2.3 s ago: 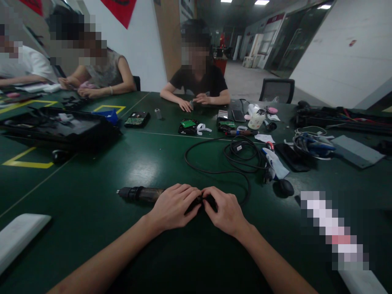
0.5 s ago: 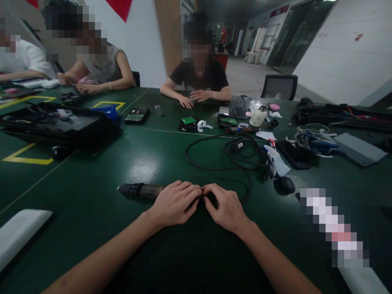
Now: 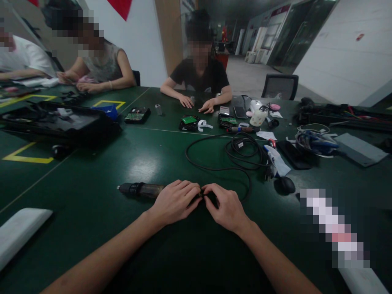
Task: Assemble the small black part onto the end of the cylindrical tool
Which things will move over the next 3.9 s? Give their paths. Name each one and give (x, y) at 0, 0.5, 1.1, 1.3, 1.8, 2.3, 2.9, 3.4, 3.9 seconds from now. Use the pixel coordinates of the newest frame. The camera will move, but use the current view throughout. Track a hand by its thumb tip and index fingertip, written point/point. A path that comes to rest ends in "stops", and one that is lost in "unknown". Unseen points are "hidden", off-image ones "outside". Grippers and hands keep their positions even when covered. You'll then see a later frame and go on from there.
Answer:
corded electric screwdriver: (159, 192) (159, 192) (159, 192) (159, 193) (159, 192) (159, 193) (109, 176) (97, 174) (159, 176)
left hand: (200, 199)/(200, 192) (200, 200)/(202, 192) (200, 199)/(200, 193) (199, 200)/(201, 194) (200, 200)/(200, 194) (200, 199)/(201, 193) (154, 163)/(153, 161) (148, 160)/(148, 157) (194, 195)/(197, 191)
right hand: (207, 197)/(204, 195) (207, 197)/(204, 195) (206, 198)/(204, 195) (207, 198)/(204, 194) (207, 197)/(204, 195) (206, 198)/(204, 195) (214, 190)/(209, 182) (214, 190)/(207, 185) (204, 200)/(198, 191)

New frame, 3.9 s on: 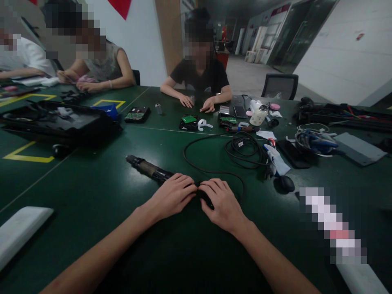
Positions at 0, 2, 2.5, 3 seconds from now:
corded electric screwdriver: (159, 175) (164, 186) stops
right hand: (204, 198)/(198, 190) (206, 191)/(200, 185) stops

